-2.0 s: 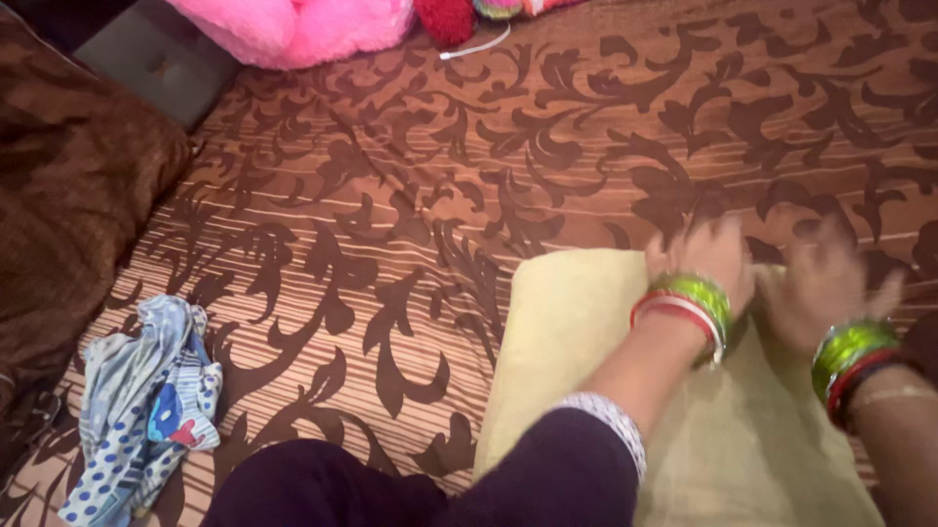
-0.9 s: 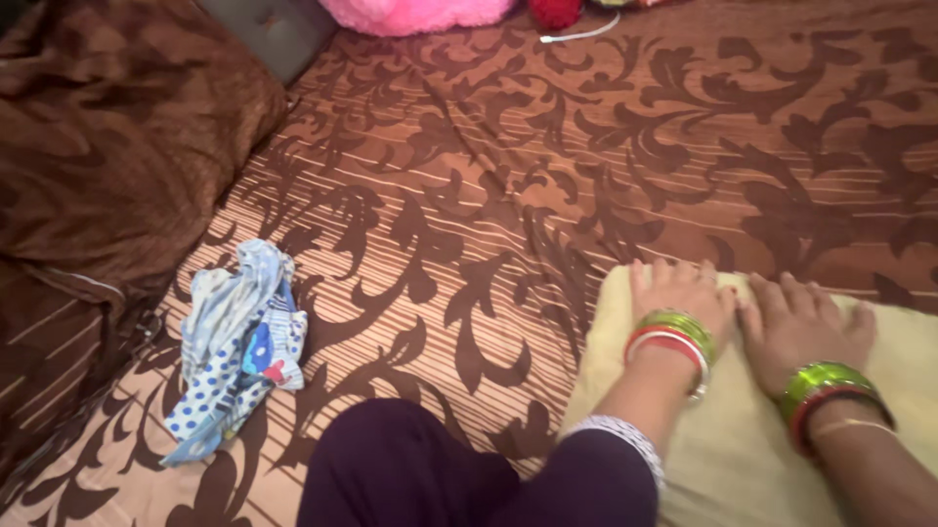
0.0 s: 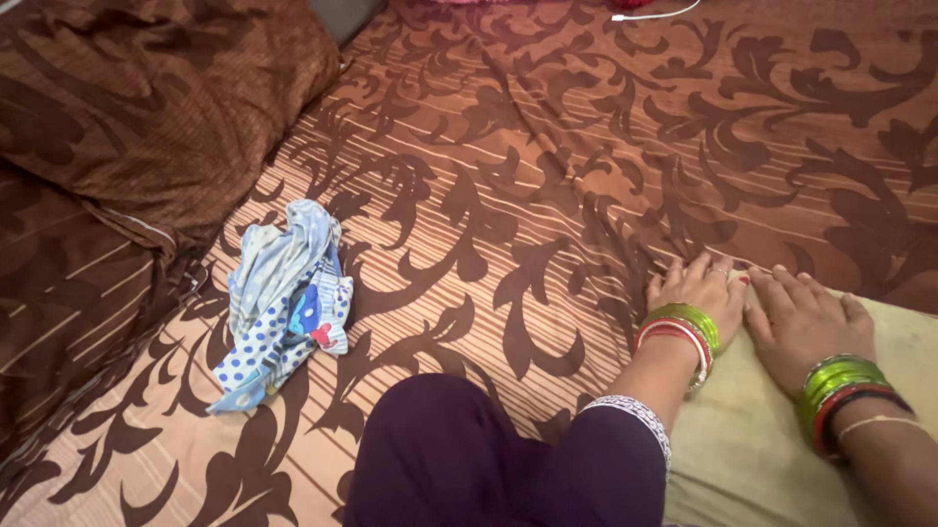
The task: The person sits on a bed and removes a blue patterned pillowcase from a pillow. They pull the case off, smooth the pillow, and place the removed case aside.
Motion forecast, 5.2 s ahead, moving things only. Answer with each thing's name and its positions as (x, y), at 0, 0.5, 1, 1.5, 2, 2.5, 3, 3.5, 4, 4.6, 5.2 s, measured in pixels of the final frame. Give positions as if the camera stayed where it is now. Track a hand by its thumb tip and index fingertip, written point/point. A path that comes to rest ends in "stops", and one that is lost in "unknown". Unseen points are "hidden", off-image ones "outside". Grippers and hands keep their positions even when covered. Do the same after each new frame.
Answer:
pale yellow pillow: (835, 461) (835, 461) (835, 461) (835, 461) (835, 461) (835, 461) (835, 461) (905, 515) (839, 346) (822, 351) (822, 351)
left hand: (744, 278)/(722, 245) (782, 344)/(742, 287) (854, 238)/(832, 154) (823, 301)/(806, 234) outside/(929, 325) outside outside/(890, 312) (881, 346)/(785, 255) (827, 251)/(787, 178) (792, 266)/(781, 206) (933, 300)/outside
right hand: (747, 309)/(757, 267) (759, 357)/(762, 303) (853, 234)/outside (799, 319)/(821, 280) (928, 383)/(935, 331) outside outside outside (856, 256)/(921, 205) (787, 283)/(818, 219) (914, 304)/outside

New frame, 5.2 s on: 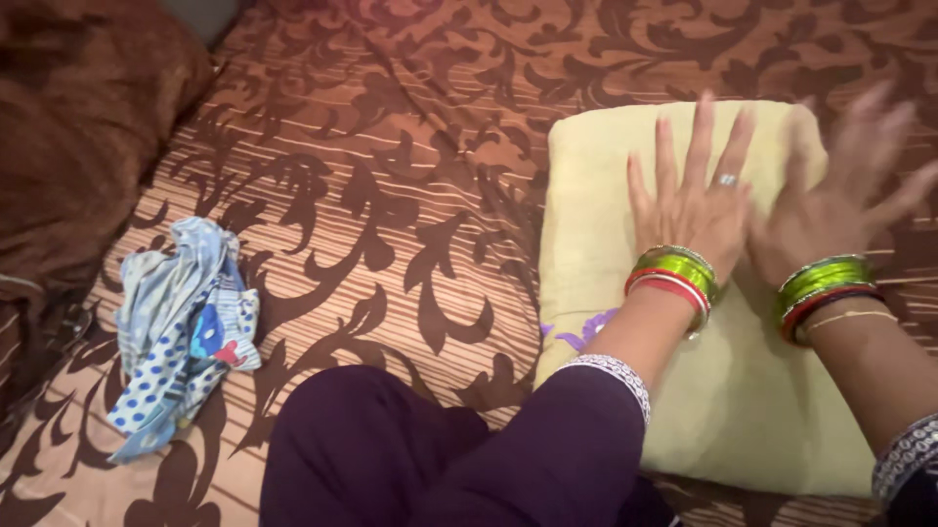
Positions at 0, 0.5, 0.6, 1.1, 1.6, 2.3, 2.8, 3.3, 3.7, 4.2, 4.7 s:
left hand: (738, 198)/(738, 126) (801, 215)/(777, 145) (809, 225)/(779, 149) (745, 328)/(727, 257) (617, 337)/(601, 283) (575, 286)/(563, 245) (597, 333)/(559, 281) (679, 311)/(636, 245) (748, 388)/(743, 327) (805, 265)/(862, 180) (750, 324)/(763, 259)
right hand: (734, 206)/(786, 138) (791, 223)/(869, 139) (855, 226)/outside (742, 319)/(768, 268) (647, 337)/(655, 289) (590, 296)/(597, 247) (600, 345)/(637, 282) (680, 314)/(703, 259) (751, 361)/(791, 309) (859, 206)/outside (775, 307)/(842, 270)

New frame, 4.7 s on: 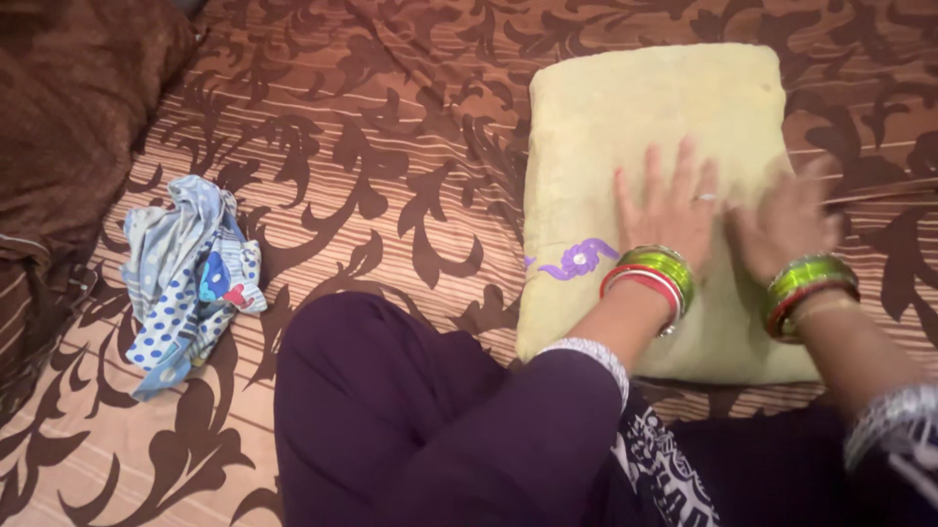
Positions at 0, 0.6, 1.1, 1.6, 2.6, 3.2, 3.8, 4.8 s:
blue patterned pillowcase: (191, 278) (191, 278) (191, 278) (191, 278) (172, 243) (139, 261) (176, 196) outside
left hand: (705, 208)/(715, 148) (692, 278)/(699, 221) (495, 160)/(489, 80) (255, 195)/(226, 121) (212, 254)/(202, 232) (169, 238)/(155, 213) (176, 150)/(160, 115) outside
right hand: (732, 203)/(791, 166) (709, 270)/(764, 227) (536, 155)/(555, 98) (366, 152)/(354, 101) (285, 225)/(261, 201) (224, 232)/(205, 201) (248, 181)/(213, 132) (596, 39)/outside

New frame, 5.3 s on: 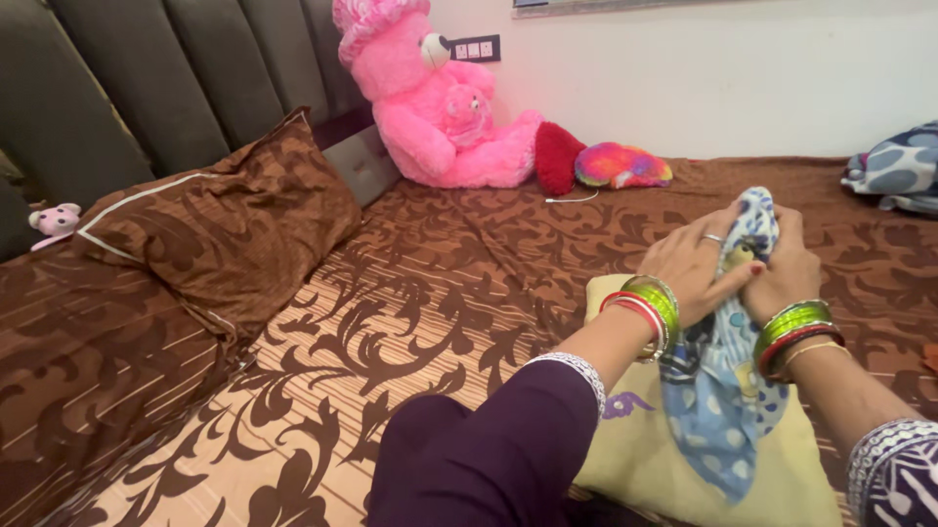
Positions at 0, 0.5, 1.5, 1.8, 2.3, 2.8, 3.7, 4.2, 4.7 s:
blue patterned pillowcase: (725, 344) (700, 412) (681, 308) (687, 342) (690, 334) (679, 343) (665, 345) (654, 361) (679, 400)
left hand: (753, 265)/(731, 202) (687, 365)/(684, 313) (648, 303)/(654, 262) (664, 364)/(625, 333) (642, 364)/(627, 355) (646, 304)/(626, 301) (687, 297)/(667, 240) (694, 264)/(676, 248) (702, 286)/(698, 277)
right hand: (741, 242)/(769, 208) (741, 344)/(767, 331) (710, 326)/(752, 286) (743, 367)/(787, 343) (656, 391)/(658, 359) (643, 363)/(654, 315) (698, 255)/(691, 256) (690, 258)/(683, 227) (717, 291)/(701, 238)

